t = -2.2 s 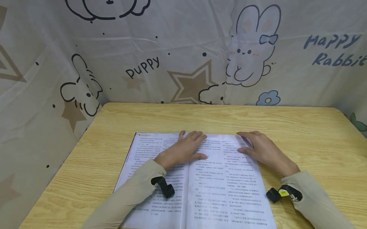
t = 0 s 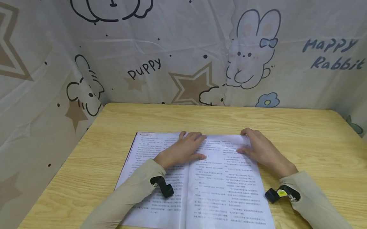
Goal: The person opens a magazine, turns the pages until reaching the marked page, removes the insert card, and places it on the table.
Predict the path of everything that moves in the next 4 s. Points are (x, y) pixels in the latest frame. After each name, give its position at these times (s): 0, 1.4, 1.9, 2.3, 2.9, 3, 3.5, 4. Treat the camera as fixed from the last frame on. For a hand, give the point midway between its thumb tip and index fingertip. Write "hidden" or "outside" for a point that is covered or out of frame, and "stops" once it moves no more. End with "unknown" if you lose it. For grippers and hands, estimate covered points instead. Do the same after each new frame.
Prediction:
right hand: (237, 141) (239, 132) (236, 137) (234, 144) stops

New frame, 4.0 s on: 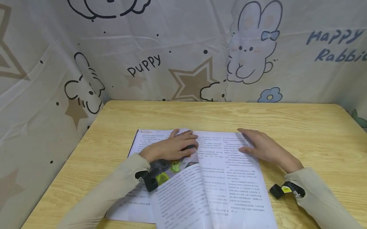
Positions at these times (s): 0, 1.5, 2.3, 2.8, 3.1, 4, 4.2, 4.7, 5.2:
left hand: (196, 149) (193, 148) (203, 144) (203, 146) (203, 146) (203, 146) (203, 146) (203, 147) (203, 149)

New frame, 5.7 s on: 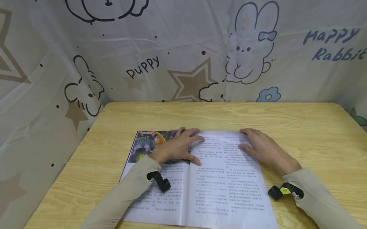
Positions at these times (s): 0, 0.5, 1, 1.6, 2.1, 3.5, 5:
left hand: (202, 150) (202, 151) (203, 140) (202, 138) (202, 138) (201, 138) (199, 150)

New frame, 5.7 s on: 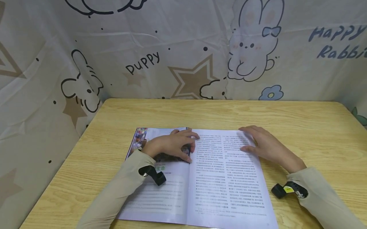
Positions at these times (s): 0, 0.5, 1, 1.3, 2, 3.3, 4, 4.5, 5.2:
left hand: (191, 156) (197, 151) (202, 144) (203, 143) (204, 143) (203, 141) (203, 140) (202, 136) (200, 132)
right hand: (239, 139) (239, 138) (239, 138) (240, 137) (241, 138) (240, 131) (242, 132) (247, 121) (242, 129)

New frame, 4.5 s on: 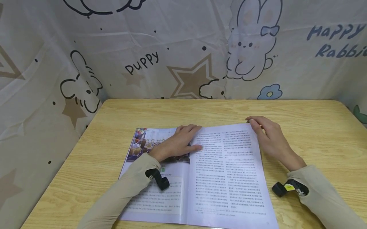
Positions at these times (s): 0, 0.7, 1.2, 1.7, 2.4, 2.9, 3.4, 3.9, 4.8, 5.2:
left hand: (201, 135) (199, 132) (198, 135) (200, 145) (191, 149) (200, 142) stops
right hand: (247, 121) (241, 128) (239, 137) (239, 137) (239, 136) (239, 136) (240, 135) (239, 137) stops

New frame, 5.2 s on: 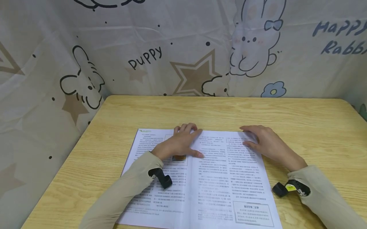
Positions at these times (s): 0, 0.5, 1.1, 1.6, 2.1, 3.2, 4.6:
right hand: (241, 135) (240, 135) (241, 135) (241, 135) (240, 136) (242, 133) (244, 128)

